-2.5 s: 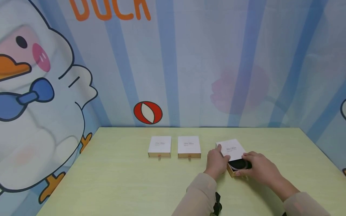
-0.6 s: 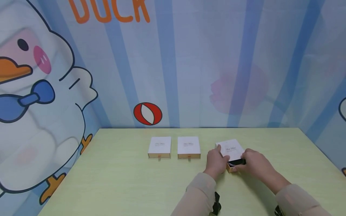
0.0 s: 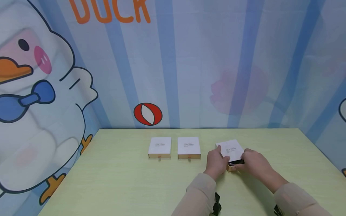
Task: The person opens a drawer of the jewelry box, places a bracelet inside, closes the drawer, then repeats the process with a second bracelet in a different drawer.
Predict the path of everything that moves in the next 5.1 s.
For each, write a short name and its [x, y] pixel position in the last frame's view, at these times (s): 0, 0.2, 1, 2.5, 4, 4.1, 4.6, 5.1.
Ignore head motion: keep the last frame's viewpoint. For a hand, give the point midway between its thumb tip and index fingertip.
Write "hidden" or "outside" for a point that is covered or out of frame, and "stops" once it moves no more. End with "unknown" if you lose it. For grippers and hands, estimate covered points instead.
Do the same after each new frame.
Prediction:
left hand: [220, 147] [220, 147] [220, 147] [220, 147] [220, 147] [220, 148] [219, 147] [227, 154]
right hand: [232, 163] [232, 162] [233, 159] [231, 158] [230, 159] [230, 158] [230, 159] [238, 152]

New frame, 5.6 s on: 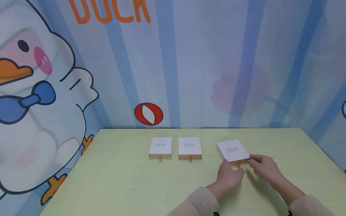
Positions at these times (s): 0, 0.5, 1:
left hand: [228, 161] [224, 159] [221, 156]

